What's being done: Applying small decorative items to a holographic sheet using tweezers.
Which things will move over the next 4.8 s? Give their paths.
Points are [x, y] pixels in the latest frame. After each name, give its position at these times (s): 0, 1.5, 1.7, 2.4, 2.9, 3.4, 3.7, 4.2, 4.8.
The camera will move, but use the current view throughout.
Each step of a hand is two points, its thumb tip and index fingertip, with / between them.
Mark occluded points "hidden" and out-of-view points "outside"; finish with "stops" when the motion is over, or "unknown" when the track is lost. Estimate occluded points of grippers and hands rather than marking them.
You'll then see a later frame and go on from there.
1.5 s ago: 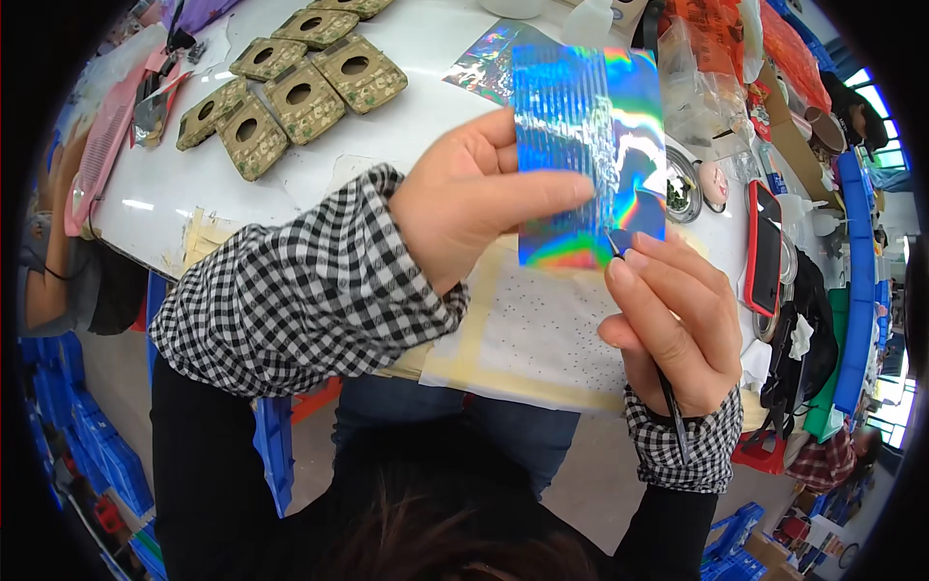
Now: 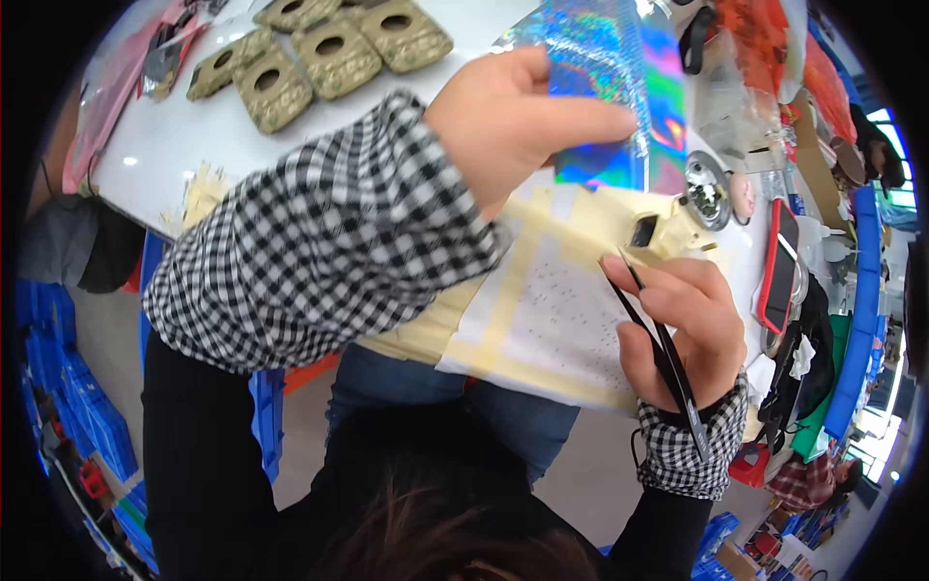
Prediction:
holographic sheet with fine striped rows: [615, 96] [585, 37] stops
holographic sheet with dot grid: hidden [644, 148] [649, 150] [656, 149] [640, 165] [647, 176] [650, 178] stops
black tweezers: [665, 356] [726, 315] [726, 315] [724, 318] [724, 319] [719, 323] stops
left hand: [623, 119]/[631, 100] [632, 209]/[649, 162] [637, 207]/[655, 158] [629, 148]/[649, 128] [634, 182]/[647, 140] [643, 205]/[652, 148] [642, 211]/[658, 149] stops
right hand: [608, 313]/[646, 291] [679, 280]/[697, 243] [677, 279]/[702, 243] [678, 278]/[700, 246] [678, 278]/[701, 242] [666, 274]/[692, 242] stops

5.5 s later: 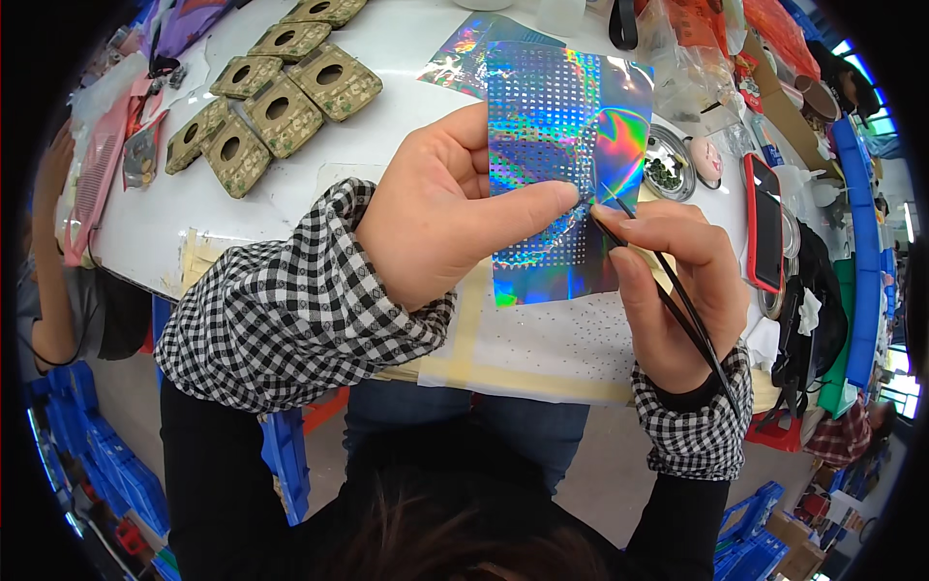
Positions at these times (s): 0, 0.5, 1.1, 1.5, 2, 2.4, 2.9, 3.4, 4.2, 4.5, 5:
black tweezers: [675, 304] [669, 307] [662, 305] [653, 310] [655, 310] [659, 311] [657, 311] [645, 321] [665, 319] stops
left hand: [574, 197]/[578, 135] [566, 193]/[572, 139] [561, 184]/[577, 147] [559, 184]/[578, 150] [563, 184]/[580, 146] [565, 186]/[581, 147] [562, 183]/[581, 146] [561, 182]/[582, 160] [568, 186]/[585, 140] stops
right hand: [606, 260]/[626, 224] [600, 255]/[626, 230] [604, 262]/[626, 235] [607, 265]/[622, 237] [607, 265]/[625, 238] [610, 263]/[627, 235] [603, 259]/[623, 233] [589, 268]/[612, 240] [593, 290]/[606, 228] stops

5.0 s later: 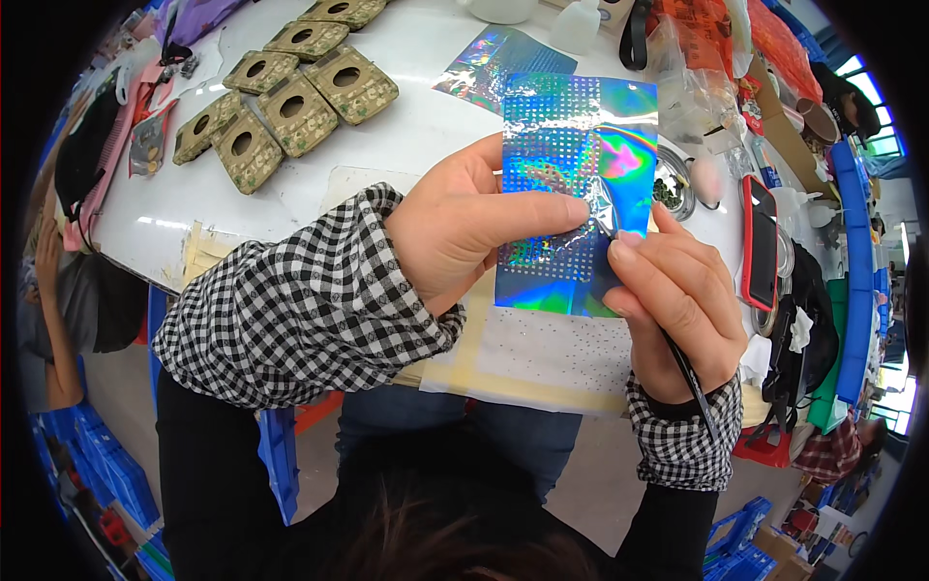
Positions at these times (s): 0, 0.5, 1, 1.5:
black tweezers: [666, 333] [670, 330] [687, 303] [693, 300]
right hand: [597, 299]/[609, 248] [603, 296]/[615, 247] [620, 280]/[630, 237] [630, 267]/[636, 230]

